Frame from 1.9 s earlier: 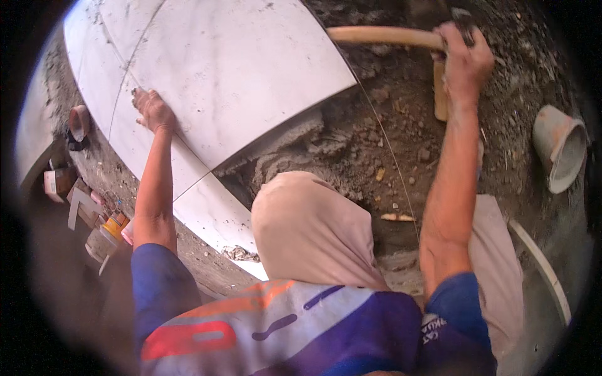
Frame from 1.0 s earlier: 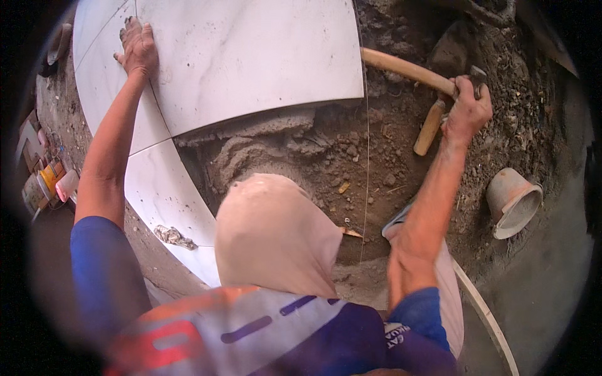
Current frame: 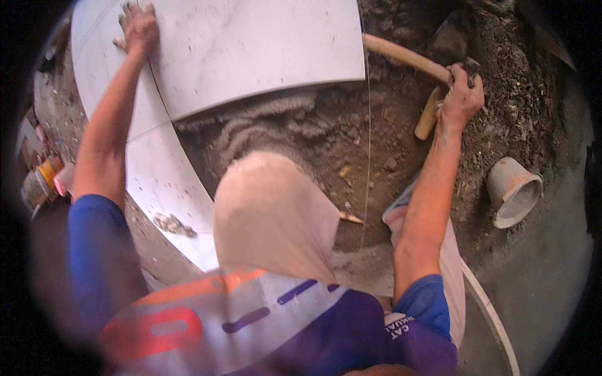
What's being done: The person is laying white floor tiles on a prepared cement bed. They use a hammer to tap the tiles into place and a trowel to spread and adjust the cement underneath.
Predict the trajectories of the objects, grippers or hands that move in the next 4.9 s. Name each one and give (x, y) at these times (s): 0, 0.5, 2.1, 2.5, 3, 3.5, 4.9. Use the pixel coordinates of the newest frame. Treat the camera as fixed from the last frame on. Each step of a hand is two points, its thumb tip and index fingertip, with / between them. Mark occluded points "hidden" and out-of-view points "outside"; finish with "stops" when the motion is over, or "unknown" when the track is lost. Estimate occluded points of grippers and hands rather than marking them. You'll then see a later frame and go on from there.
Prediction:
claw hammer with wooden handle: (426, 65) (429, 42) (429, 62) (456, 87) (418, 92) (427, 174) (427, 174)
left hand: (151, 7)/(130, 3) outside/(118, 10) outside/(123, 7) (161, 25)/(142, 17) (159, 28)/(140, 17) (157, 24)/(140, 16) (154, 26)/(134, 20)
right hand: (453, 73)/(457, 73) (475, 54)/(483, 48) (464, 60)/(462, 61) (508, 106)/(506, 104) (455, 97)/(454, 100) (460, 212)/(467, 208) (334, 105)/(333, 103)

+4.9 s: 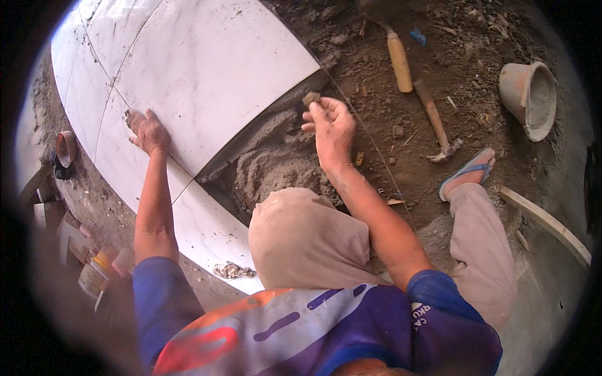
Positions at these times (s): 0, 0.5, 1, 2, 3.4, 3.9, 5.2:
claw hammer with wooden handle: (435, 122) (435, 122) (438, 124) (356, 128) (356, 149) (328, 130) (348, 133)
left hand: (149, 110)/(130, 112) (147, 110)/(129, 112) (149, 108)/(132, 109) (145, 108)/(130, 109) (140, 115)/(125, 115) (141, 115)/(126, 114) (130, 71)/(116, 72)
right hand: (313, 104)/(314, 103) (351, 85)/(361, 87) (438, 144)/(452, 134) (384, 144)/(380, 140) (382, 155)/(377, 155) (355, 141)/(353, 142) (371, 147)/(368, 148)

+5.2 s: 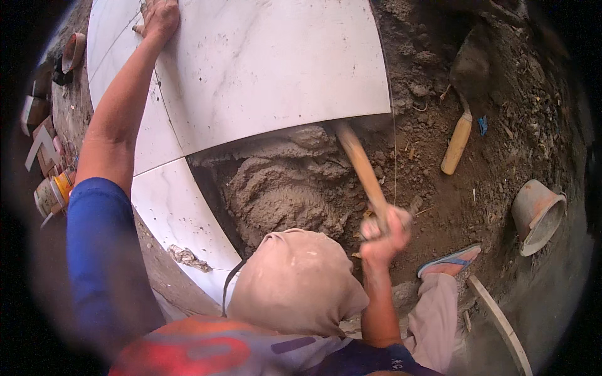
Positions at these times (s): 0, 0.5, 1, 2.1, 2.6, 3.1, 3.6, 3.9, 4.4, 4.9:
claw hammer with wooden handle: (370, 183) (387, 182) (363, 175) (445, 203) stops
small flat grey stone: hidden hidden hidden hidden hidden hidden hidden (554, 121) (423, 122) (343, 107)
left hand: outside outside outside (207, 22)/(165, 16) (464, 206)/(479, 174) (459, 204)/(464, 175) (460, 201)/(465, 173) (456, 204)/(462, 176) (443, 231)/(453, 213) (365, 326)/(371, 313)
right hand: (386, 209)/(381, 207) (411, 215)/(406, 214) (381, 184)/(377, 186) (432, 235)/(443, 225) (573, 208)/(573, 205) (551, 155)/(552, 151) (542, 144)/(546, 144) (555, 126)/(552, 119) (421, 141)/(418, 120) (340, 112)/(346, 105)

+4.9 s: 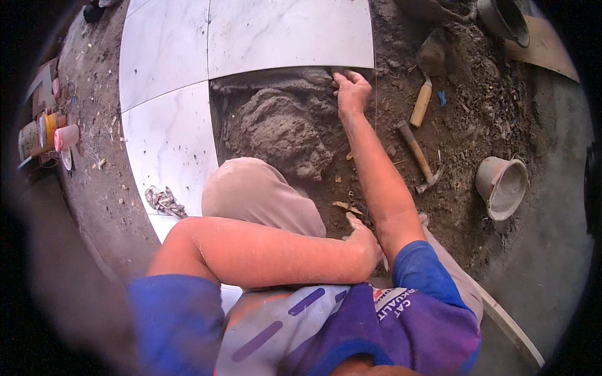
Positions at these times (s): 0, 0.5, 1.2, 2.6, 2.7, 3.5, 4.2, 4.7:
claw hammer with wooden handle: (420, 158) (420, 158) (417, 156) (352, 106) (349, 111) (434, 164) (430, 161) (430, 161)
left hand: (353, 266)/(357, 256) (345, 280)/(349, 264) (415, 282)/(421, 272) (438, 313)/(461, 293) (439, 315)/(462, 295) (457, 295)/(486, 269) (449, 243)/(473, 220) (449, 250)/(467, 226)
right hand: (336, 74)/(340, 72) (324, 66)/(329, 74) (421, 177)/(443, 176) (361, 121)/(366, 131) (358, 117)/(364, 127) (436, 192)/(434, 192) (458, 227)/(458, 230) (466, 245)/(469, 247)

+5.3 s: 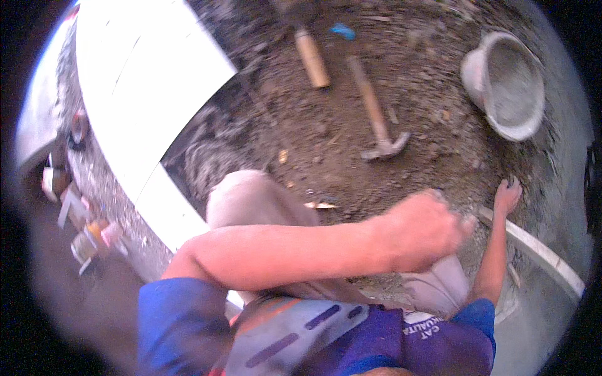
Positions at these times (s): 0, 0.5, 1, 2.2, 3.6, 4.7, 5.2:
claw hammer with wooden handle: (374, 113) (374, 113) (374, 113) (298, 108) (301, 127) (284, 121) (282, 119)
rough grey-brown stone: hidden (251, 112) (258, 84) hidden hidden hidden hidden
left hand: (439, 241)/(454, 221) (374, 329)/(420, 280) (257, 345)/(249, 317) outside outside outside outside
right hand: (504, 179)/(511, 176) (253, 115)/(258, 105) (250, 88)/(257, 83) (328, 142)/(344, 104) (311, 134)/(323, 134) (295, 129)/(305, 134) (293, 130)/(303, 135)

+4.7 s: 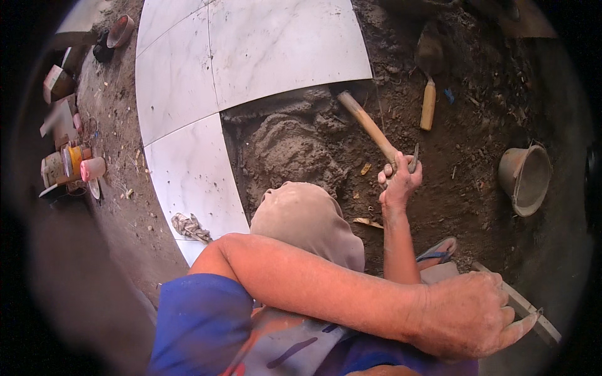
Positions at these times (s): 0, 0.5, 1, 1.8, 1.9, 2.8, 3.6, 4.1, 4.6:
claw hammer with wooden handle: (378, 137) (376, 134) (378, 131) (366, 132) (364, 117) (374, 161) (436, 167) stops
rounded dark stone: hidden hidden hidden hidden hidden hidden hidden (475, 203) (330, 97)
left hand: (484, 340)/(523, 308) (496, 337)/(537, 302) (497, 328)/(544, 293) (503, 347)/(553, 308) (503, 338)/(549, 300) (490, 345)/(532, 315) (464, 328)/(492, 311) (473, 335)/(495, 315) (503, 336)/(538, 300)
right hand: (400, 151)/(405, 158) (399, 150)/(402, 158) (401, 149)/(404, 157) (381, 128)/(382, 136) (381, 124)/(382, 132) (398, 178)/(403, 185) (475, 216)/(478, 220) (471, 199)/(481, 201) (332, 104)/(345, 90)

